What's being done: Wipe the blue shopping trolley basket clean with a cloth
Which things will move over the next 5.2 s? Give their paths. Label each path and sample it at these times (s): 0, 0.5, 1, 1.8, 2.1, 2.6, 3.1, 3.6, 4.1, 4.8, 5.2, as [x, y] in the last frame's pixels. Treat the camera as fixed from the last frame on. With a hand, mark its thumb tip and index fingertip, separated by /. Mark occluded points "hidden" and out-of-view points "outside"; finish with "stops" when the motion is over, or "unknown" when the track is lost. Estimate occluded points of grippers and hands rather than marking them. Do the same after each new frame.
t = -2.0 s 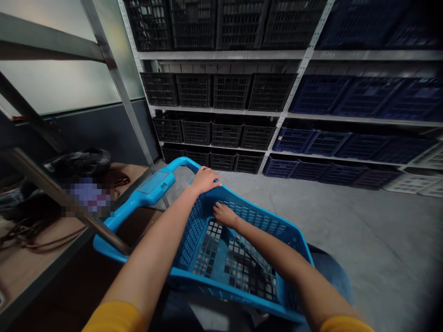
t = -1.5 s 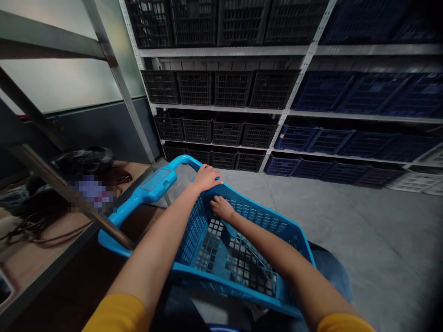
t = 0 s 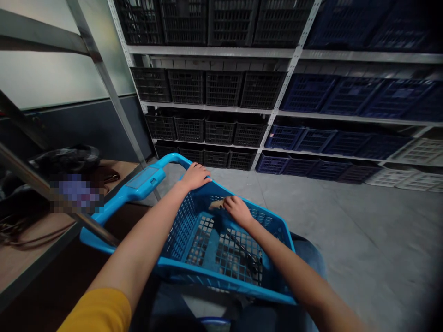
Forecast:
tan cloth: [217, 205] [217, 209] [215, 210] [209, 221] [202, 211] [198, 216] [202, 219] [225, 231] [231, 214] [229, 214] [251, 223]
left hand: [211, 180]/[209, 179] [211, 180]/[209, 178] [212, 180]/[209, 179] [211, 180]/[209, 179] [211, 180]/[209, 179] [211, 179]/[210, 178] [212, 179]/[210, 179] [211, 180]/[209, 179] [223, 192]/[225, 190] stops
right hand: [225, 210]/[223, 209] [225, 211]/[223, 209] [223, 212]/[221, 209] [214, 217]/[215, 218] [208, 211]/[209, 211] [202, 212]/[202, 210] [206, 220]/[204, 219] [232, 233]/[230, 233] [238, 210]/[233, 204] [239, 211]/[237, 208] [254, 217]/[253, 215]

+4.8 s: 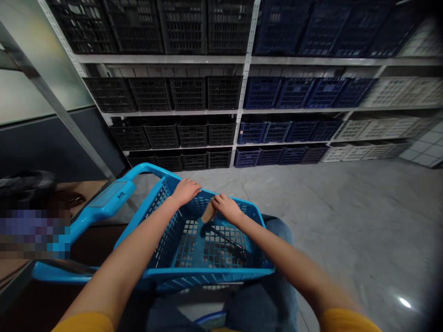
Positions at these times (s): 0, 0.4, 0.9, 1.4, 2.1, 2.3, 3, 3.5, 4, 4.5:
tan cloth: [208, 212] [229, 216] [243, 223] [232, 221] [216, 221] [217, 221] [221, 232] [219, 223] [221, 218] [230, 224]
left hand: [201, 190]/[200, 190] [201, 191]/[199, 190] [202, 191]/[200, 190] [202, 191]/[199, 190] [201, 191]/[198, 190] [201, 191]/[198, 190] [206, 198]/[210, 191] [208, 200]/[216, 192] stops
right hand: [217, 207]/[215, 205] [231, 209]/[230, 208] [239, 213]/[239, 215] [229, 212]/[228, 212] [218, 213]/[218, 212] [218, 217]/[219, 215] [225, 225]/[226, 225] [225, 223]/[225, 223] [226, 220]/[227, 219] [233, 226]/[234, 219]

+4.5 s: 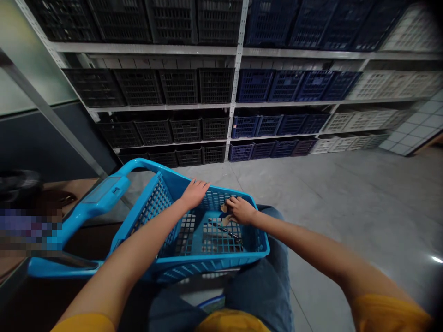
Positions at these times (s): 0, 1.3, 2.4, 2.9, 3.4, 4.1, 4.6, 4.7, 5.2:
blue shopping trolley: [191, 224] [194, 222] [194, 221] [194, 223] [194, 222] [195, 220] [195, 211] [194, 213] [186, 212]
tan cloth: [226, 214] hidden [215, 224] [196, 200] [206, 201] [246, 212] [241, 214] [238, 217] [234, 214]
left hand: [204, 193]/[211, 184] [203, 191]/[210, 184] [201, 191]/[206, 183] [196, 183]/[197, 181] [194, 184]/[195, 183] [197, 182]/[198, 181] [208, 180]/[210, 175] [216, 193]/[215, 185] [252, 253]/[238, 248]

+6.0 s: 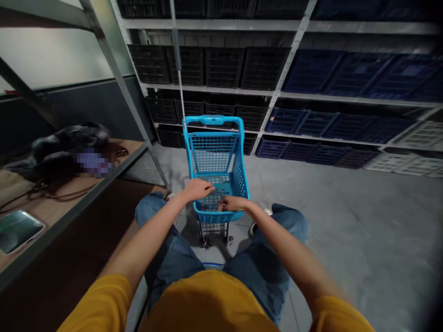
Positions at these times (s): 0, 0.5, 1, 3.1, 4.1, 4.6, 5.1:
blue shopping trolley: [216, 175] [218, 186] [224, 193] stops
tan cloth: [221, 205] [197, 223] hidden [221, 242] [225, 244] [227, 245] [221, 247]
left hand: [213, 189]/[210, 192] [188, 183]/[190, 168] [195, 188]/[200, 175] [202, 175]/[199, 163] stops
right hand: [225, 211]/[219, 212] [204, 225]/[195, 226] unknown

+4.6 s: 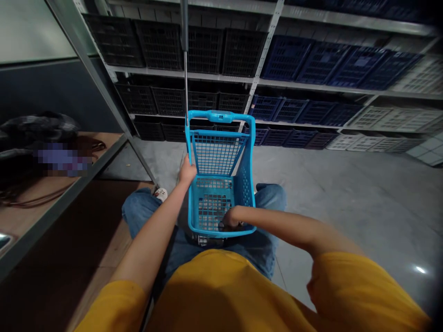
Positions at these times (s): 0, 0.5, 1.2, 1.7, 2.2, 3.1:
blue shopping trolley: [219, 181] [219, 180] [220, 180] [220, 182] [220, 183] [212, 170]
tan cloth: [224, 225] [220, 228] [240, 227] [246, 227] [227, 232] [202, 204]
left hand: [194, 164]/[190, 153] [193, 164]/[188, 154] [194, 165]/[188, 154] [196, 169]/[192, 158] [196, 191]/[192, 174] [193, 176]/[189, 162]
right hand: [237, 234]/[235, 232] [225, 226]/[216, 231] [244, 224]/[238, 232] [243, 224]/[237, 232] [230, 228]/[222, 235] [205, 206]/[201, 209]

